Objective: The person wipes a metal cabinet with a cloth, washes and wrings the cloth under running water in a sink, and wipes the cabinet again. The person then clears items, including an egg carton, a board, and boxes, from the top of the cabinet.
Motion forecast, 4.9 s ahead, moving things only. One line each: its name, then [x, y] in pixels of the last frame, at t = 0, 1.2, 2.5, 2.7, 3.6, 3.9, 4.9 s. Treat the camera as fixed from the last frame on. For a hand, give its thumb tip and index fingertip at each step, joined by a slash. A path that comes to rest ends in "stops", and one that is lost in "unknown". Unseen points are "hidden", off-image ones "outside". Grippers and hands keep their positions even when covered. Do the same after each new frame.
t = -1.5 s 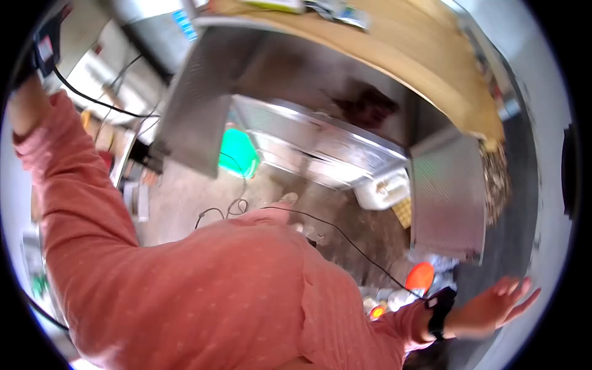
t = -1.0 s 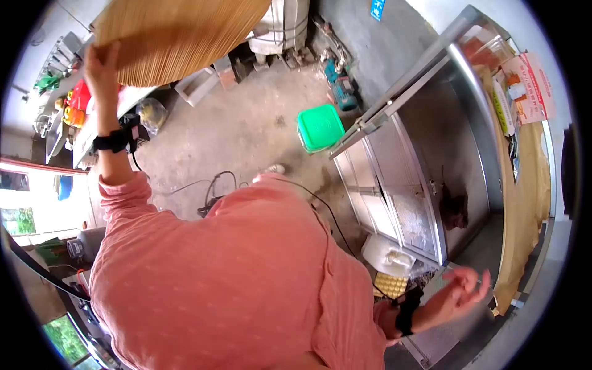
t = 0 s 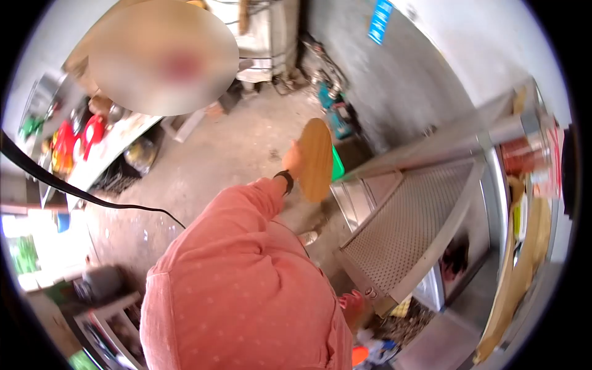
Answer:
round bamboo board: [315, 160] [151, 110] hidden hidden hidden hidden [139, 154]
clear plastic jar with red contents: [524, 154] hidden [528, 162] [548, 233] [292, 335] [295, 333] hidden
left hand: [298, 150]/[293, 146] [148, 121]/[152, 123] [526, 165]/[552, 154] unknown
right hand: [351, 296]/[355, 291] [322, 260]/[321, 257] [479, 300]/[497, 291] [466, 311]/[498, 307] [299, 329]/[291, 341] [301, 330]/[292, 340] [525, 275]/[530, 272]

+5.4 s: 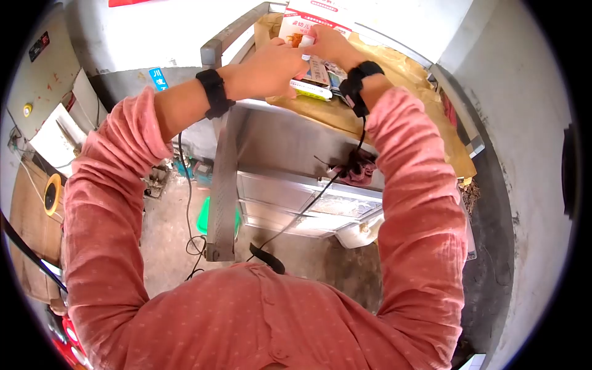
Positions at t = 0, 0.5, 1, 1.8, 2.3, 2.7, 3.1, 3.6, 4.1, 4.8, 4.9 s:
small white bottle: [306, 43] [380, 76] hidden hidden hidden hidden hidden hidden hidden [368, 348] [361, 354]
yellow-green and white medicine box: [313, 79] [309, 75] [310, 39] [145, 147] [137, 162] [139, 165] [170, 211] [255, 175] [310, 264] [354, 303] [362, 306]
bunch of medicine sachets and blister packs: [337, 81] [337, 81] [337, 81] [337, 81] [337, 81] [348, 92] [420, 61] [449, 299] [409, 287] [373, 326] [371, 336]
perforated metal cabinet door with latch: [224, 185] [224, 185] [224, 185] [224, 185] [224, 185] [224, 185] [224, 185] [286, 141] [263, 127] stops
left hand: [289, 93]/[294, 78] [283, 78]/[289, 71] [293, 18]/[289, 14] [93, 156]/[100, 149] [107, 168]/[112, 161] [110, 168]/[113, 162] [149, 203]/[153, 202] [234, 164]/[237, 162] [294, 253]/[295, 251] [348, 295]/[348, 294] [355, 297]/[355, 297]
right hand: [307, 49]/[315, 36] [372, 71]/[376, 67] [339, 67]/[343, 64] [330, 57]/[323, 49] [345, 40]/[337, 30] [353, 97]/[350, 94] [432, 62]/[429, 61] [452, 296]/[456, 287] [410, 292]/[428, 273] [370, 334]/[370, 329] [367, 342]/[367, 339]

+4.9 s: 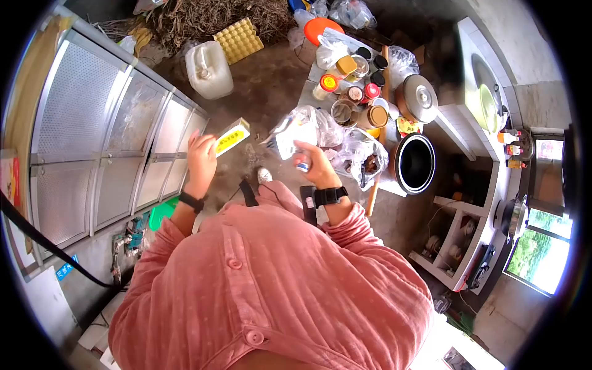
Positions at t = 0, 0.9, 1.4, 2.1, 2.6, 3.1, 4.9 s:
small white bottle: [302, 166] [352, 105] hidden hidden hidden hidden hidden
yellow-green and white medicine box: [228, 139] [330, 39] [347, 41] stops
bunch of medicine sachets and blister packs: [291, 135] [363, 89] [373, 77] [369, 82] hidden hidden hidden
left hand: [211, 147]/[211, 145] [320, 31]/[321, 32] [342, 42]/[344, 43] [343, 53]/[349, 49] [284, 55]/[287, 46] [129, 176]/[126, 160] unknown
right hand: [297, 144]/[294, 141] [364, 88]/[365, 88] [372, 78]/[374, 76] [396, 97]/[398, 97] [398, 95]/[405, 101] [201, 48]/[206, 25] unknown

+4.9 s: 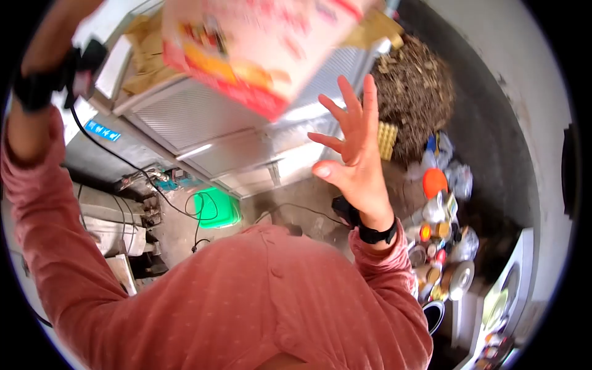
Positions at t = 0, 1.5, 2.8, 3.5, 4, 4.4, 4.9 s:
perforated metal cabinet door with latch: [176, 113] [176, 113] [165, 156] [178, 158] [189, 114] stops
perforated metal cabinet door: [319, 88] [319, 88] [319, 88] [343, 116] [366, 110] [366, 110] [349, 149]
dark maroon cloth: hidden hidden hidden [225, 90] [291, 90] [318, 196] [330, 195]
large brown paper sheet: [153, 55] [153, 55] [153, 55] [153, 55] [153, 55] [253, 24] [257, 78]

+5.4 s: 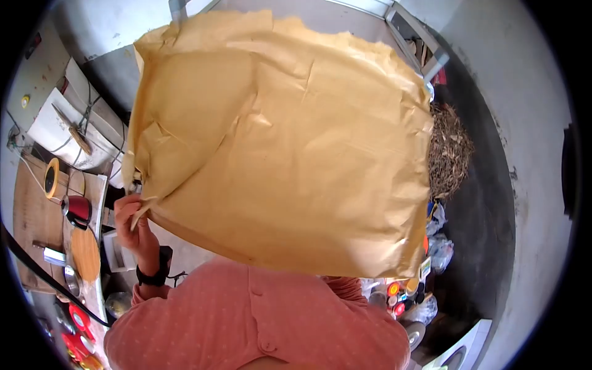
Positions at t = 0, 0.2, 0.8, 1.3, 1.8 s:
perforated metal cabinet door: [357, 107] [353, 87] stops
dark maroon cloth: [328, 230] [326, 242] [320, 275] [354, 223] [416, 182]
large brown paper sheet: [282, 148] [269, 196] [319, 204] [357, 210] [421, 188]
left hand: [142, 209]/[135, 206] [155, 234]/[151, 232] [267, 171]/[271, 173] [339, 205]/[340, 202] [341, 186]/[341, 183]
right hand: [328, 204]/[333, 197] [341, 236]/[340, 230] [342, 260]/[340, 254] [367, 210]/[360, 210] [395, 175]/[395, 173]

